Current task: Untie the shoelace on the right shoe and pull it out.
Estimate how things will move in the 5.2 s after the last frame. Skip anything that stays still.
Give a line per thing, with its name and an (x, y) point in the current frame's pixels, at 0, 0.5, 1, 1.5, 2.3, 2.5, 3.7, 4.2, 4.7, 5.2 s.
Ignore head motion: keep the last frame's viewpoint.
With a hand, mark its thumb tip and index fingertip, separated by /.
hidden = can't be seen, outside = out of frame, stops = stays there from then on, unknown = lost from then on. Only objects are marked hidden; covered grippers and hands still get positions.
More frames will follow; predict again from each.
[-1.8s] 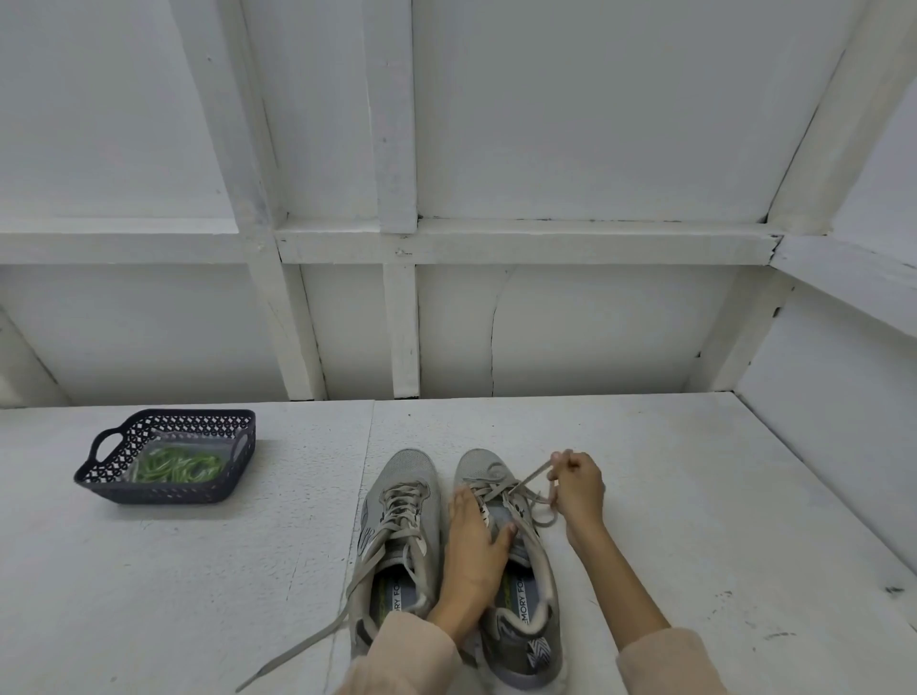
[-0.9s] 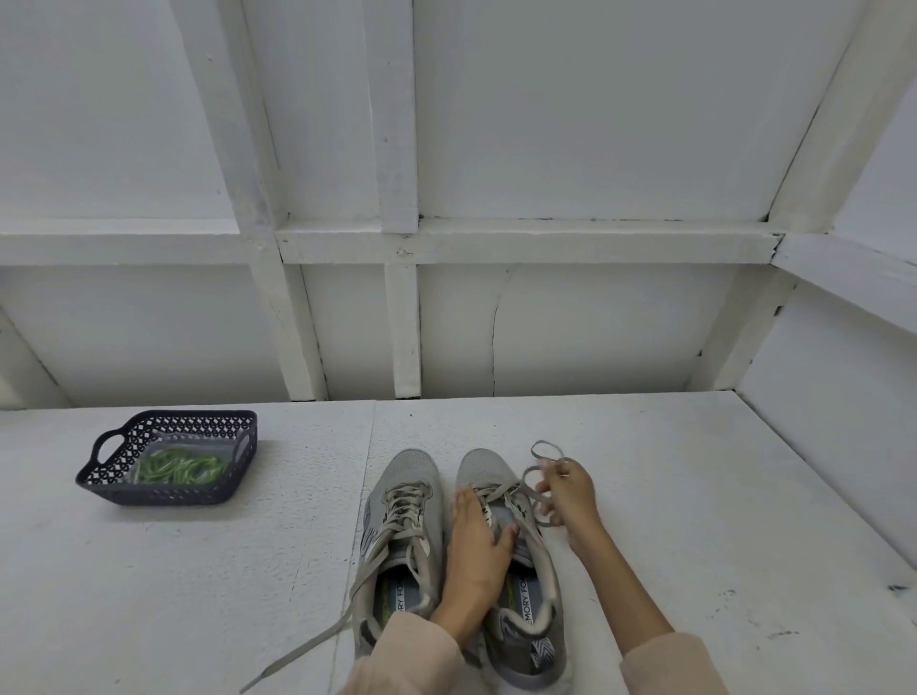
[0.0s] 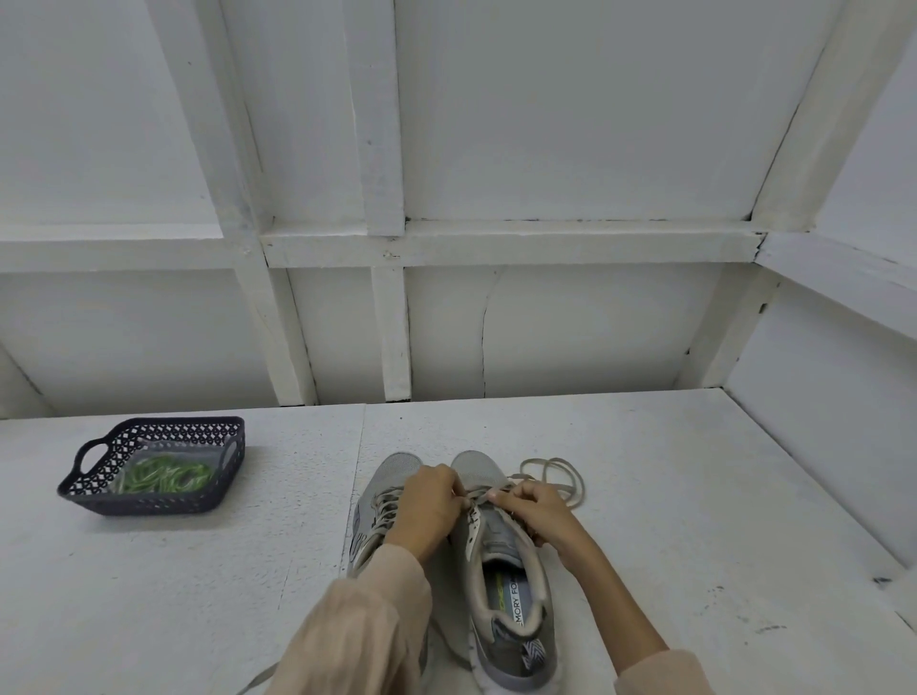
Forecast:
gray flat shoelace: (513, 481) (513, 480) (507, 483) (506, 484) (502, 483) (495, 484) (491, 476) (491, 478) (487, 479) (477, 474)
left hand: (465, 497)/(461, 494) (459, 481)/(456, 477) (470, 478)/(455, 477) (464, 483)/(457, 489) (464, 476)/(456, 489) (466, 469)/(455, 480) (464, 487)/(460, 493) (457, 471)/(454, 485) (462, 460)/(452, 467) (468, 489)/(459, 499)

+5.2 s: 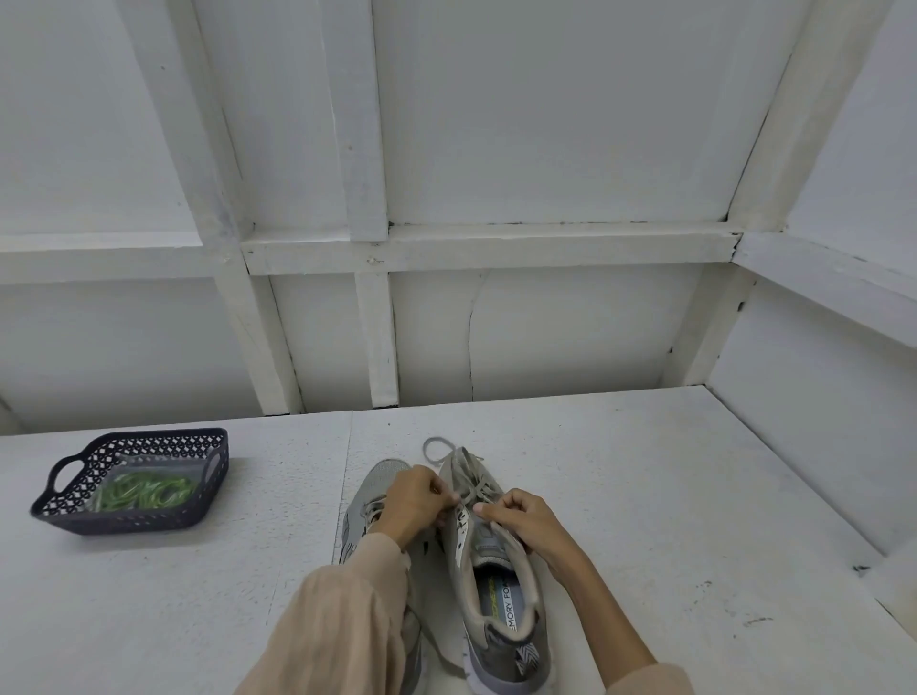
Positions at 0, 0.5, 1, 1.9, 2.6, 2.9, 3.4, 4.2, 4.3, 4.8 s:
gray flat shoelace: (467, 479) (462, 481) (463, 476) (496, 458) (493, 465) (486, 468) (483, 470) (495, 477) stops
left hand: (458, 494)/(449, 504) (442, 472)/(443, 479) (456, 485)/(447, 481) (456, 505)/(439, 462) (451, 478)/(448, 480) (442, 478)/(443, 471) (470, 488)/(454, 471) (469, 487)/(456, 473) (473, 486)/(458, 476) (483, 505)/(448, 476)
right hand: (474, 506)/(503, 516) (474, 506)/(503, 516) (473, 505)/(504, 517) (535, 456)/(530, 459) (494, 502)/(492, 502) (488, 492)/(480, 488) (491, 466)/(483, 470) (503, 472)/(501, 475) (511, 450)/(508, 453) (503, 451)/(509, 456)

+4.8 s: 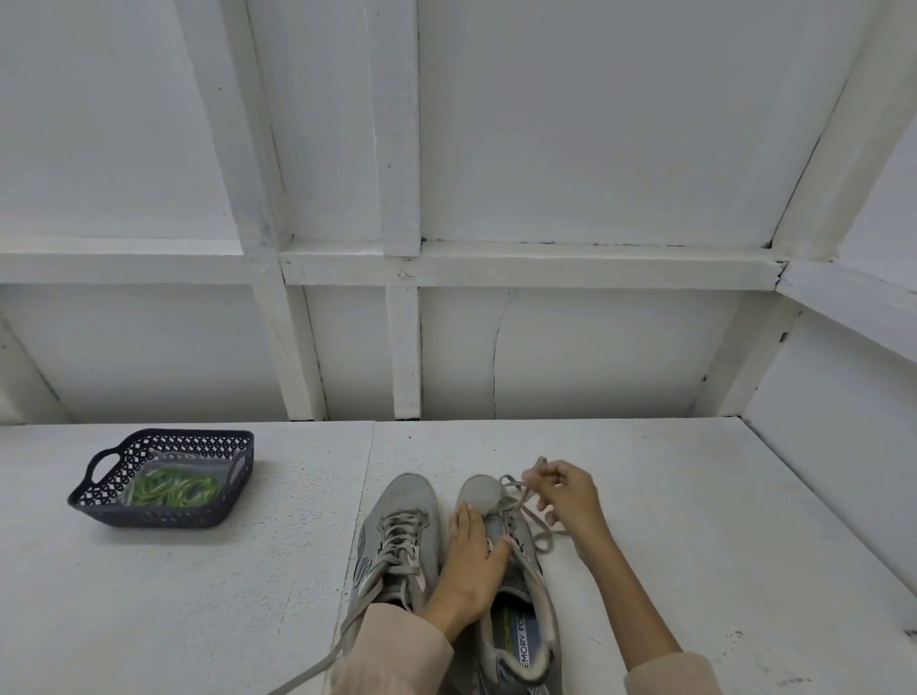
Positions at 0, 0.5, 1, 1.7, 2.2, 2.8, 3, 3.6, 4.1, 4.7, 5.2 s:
gray flat shoelace: (521, 502) (516, 500) (517, 503) (535, 512) (540, 523) (521, 510) (518, 512) (523, 507) (528, 495) (515, 493) (515, 496)
left hand: (500, 529)/(466, 496) (501, 529)/(468, 497) (503, 530)/(469, 497) (505, 531)/(472, 501) (504, 531)/(470, 502) (504, 530)/(470, 501) (503, 532)/(470, 502) (464, 503)/(466, 503) (466, 484)/(458, 485) (471, 479)/(460, 491) (477, 516)/(464, 520)
right hand: (524, 475)/(529, 479) (501, 513)/(511, 517) (508, 517)/(512, 517) (559, 477)/(556, 487) (550, 486)/(568, 482) (525, 509)/(517, 498) (516, 520)/(511, 512) (539, 505)/(539, 485) (490, 535)/(493, 526) (501, 535)/(499, 524) (503, 531)/(502, 524)

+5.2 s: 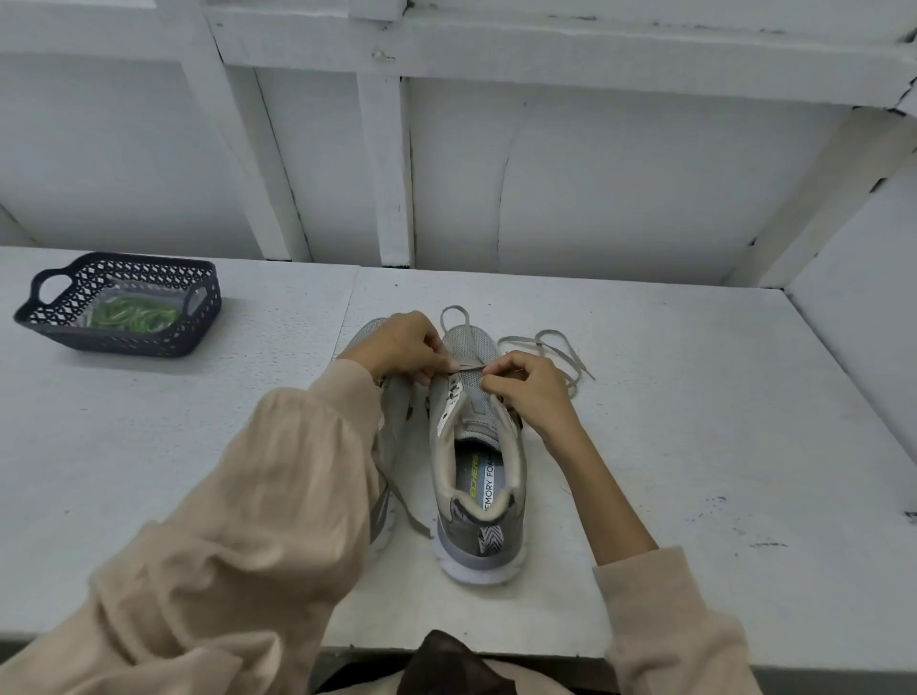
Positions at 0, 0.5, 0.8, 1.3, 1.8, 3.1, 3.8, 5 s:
gray flat shoelace: (502, 348) (498, 350) (497, 350) (498, 349) (498, 346) (490, 343) (474, 334) (475, 329)
left hand: (456, 366)/(441, 368) (452, 361)/(436, 368) (448, 355)/(439, 367) (457, 352)/(436, 367) (455, 357)/(440, 372) (440, 350)/(430, 369) (430, 299)/(420, 315) (441, 346)/(441, 354)
right hand: (483, 382)/(483, 375) (484, 383)/(484, 377) (486, 383)/(484, 378) (486, 382)/(486, 379) (484, 382)/(485, 377) (487, 380)/(488, 378) (492, 373)/(495, 373) (517, 395)/(500, 382)

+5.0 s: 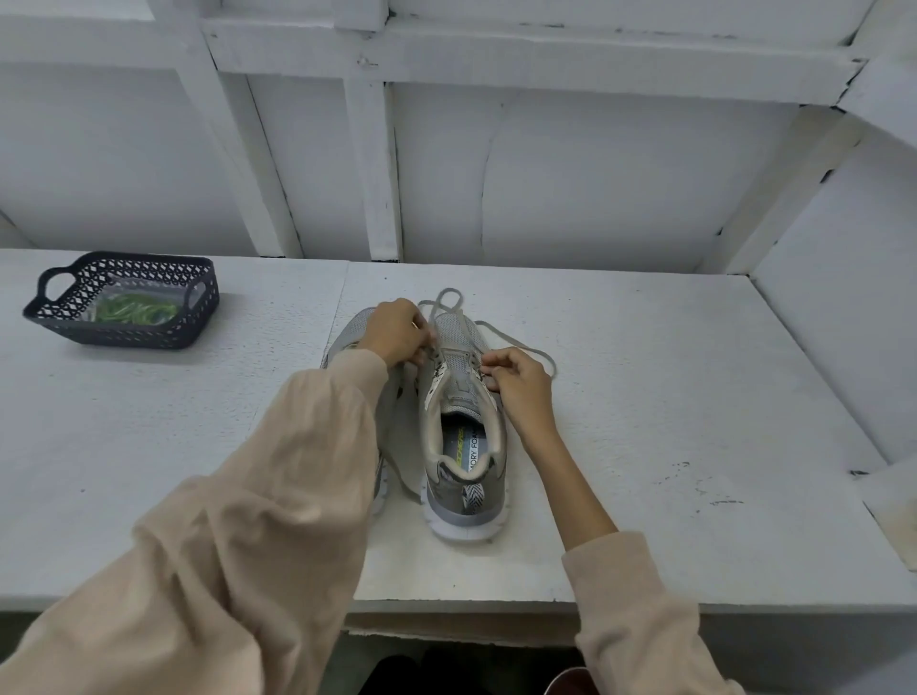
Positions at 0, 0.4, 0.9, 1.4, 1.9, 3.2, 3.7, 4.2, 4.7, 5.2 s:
gray flat shoelace: (458, 315) (458, 301) (469, 340) (461, 337) (443, 334) (431, 351) (430, 362) (412, 327) (418, 349) (420, 358)
left hand: (428, 332)/(428, 338) (444, 281)/(441, 292) (484, 333)/(495, 356) (444, 257)/(495, 266) (445, 236)/(493, 244) (465, 279)/(515, 303) (481, 311)/(530, 339) (446, 279)/(491, 276) (451, 307)/(490, 307) (468, 337)/(521, 346)
right hand: (499, 375)/(483, 363) (490, 352)/(482, 333) (445, 302)/(419, 309) (485, 319)/(485, 302) (438, 348)/(431, 380) (443, 310)/(441, 306) (452, 313)/(433, 313) (424, 357)/(423, 366) (433, 319)/(435, 334) (424, 294)/(423, 300)

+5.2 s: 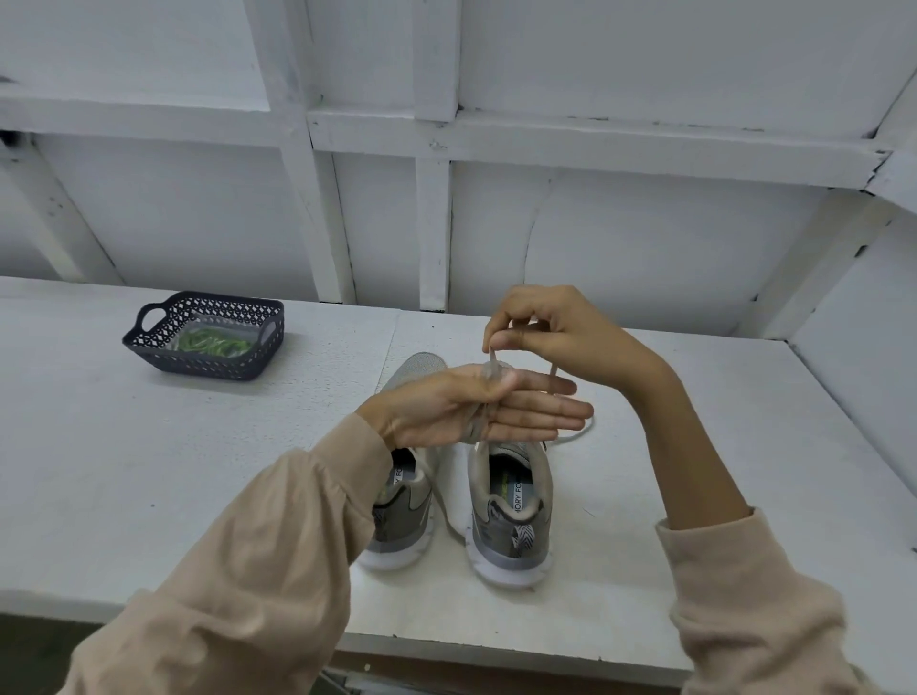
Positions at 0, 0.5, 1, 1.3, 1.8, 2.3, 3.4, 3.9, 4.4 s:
gray flat shoelace: (483, 397) (457, 341) (487, 370) (474, 347) (488, 375) (475, 354) (480, 356) (495, 379) (475, 331)
left hand: (529, 380)/(575, 392) (454, 258)/(534, 310) (480, 279)/(576, 357) (455, 263)/(546, 318) (495, 286)/(570, 380) (467, 274)/(551, 339) (495, 270)/(533, 373) (488, 294)/(580, 385) (443, 247)/(544, 278)
right hand: (489, 340)/(488, 346) (468, 427)/(464, 435) (506, 347)/(502, 358) (482, 440)/(472, 443) (496, 325)/(497, 338) (494, 395)/(490, 408) (497, 352)/(499, 380) (513, 289)/(504, 286) (474, 384)/(470, 382)

